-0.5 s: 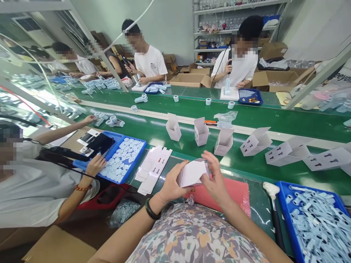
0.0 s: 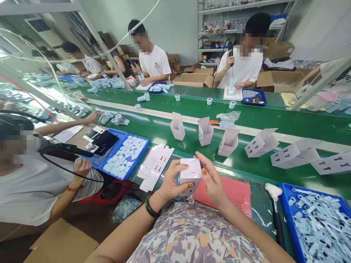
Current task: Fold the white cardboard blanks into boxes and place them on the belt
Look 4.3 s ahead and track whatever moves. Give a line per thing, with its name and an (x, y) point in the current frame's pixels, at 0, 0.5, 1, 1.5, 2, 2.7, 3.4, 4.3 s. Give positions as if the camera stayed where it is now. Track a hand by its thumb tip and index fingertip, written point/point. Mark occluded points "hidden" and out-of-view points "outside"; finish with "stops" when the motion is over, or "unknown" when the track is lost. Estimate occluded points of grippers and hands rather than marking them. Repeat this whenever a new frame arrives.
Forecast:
white cardboard box: (190, 172) (197, 180) (201, 181) (193, 176) (209, 172) (191, 154) (176, 126) (180, 128)
left hand: (191, 185)/(189, 168) (194, 177)/(194, 163) (200, 180)/(203, 163) (178, 163)/(188, 150) (203, 184)/(198, 154) (175, 158)/(178, 157) (161, 173)/(157, 161) (158, 181)/(157, 166)
right hand: (198, 172)/(196, 157) (195, 191)/(202, 164) (199, 189)/(204, 165) (198, 191)/(204, 157) (220, 169)/(214, 144) (193, 161)/(205, 152) (168, 130)/(181, 122) (168, 150)/(169, 152)

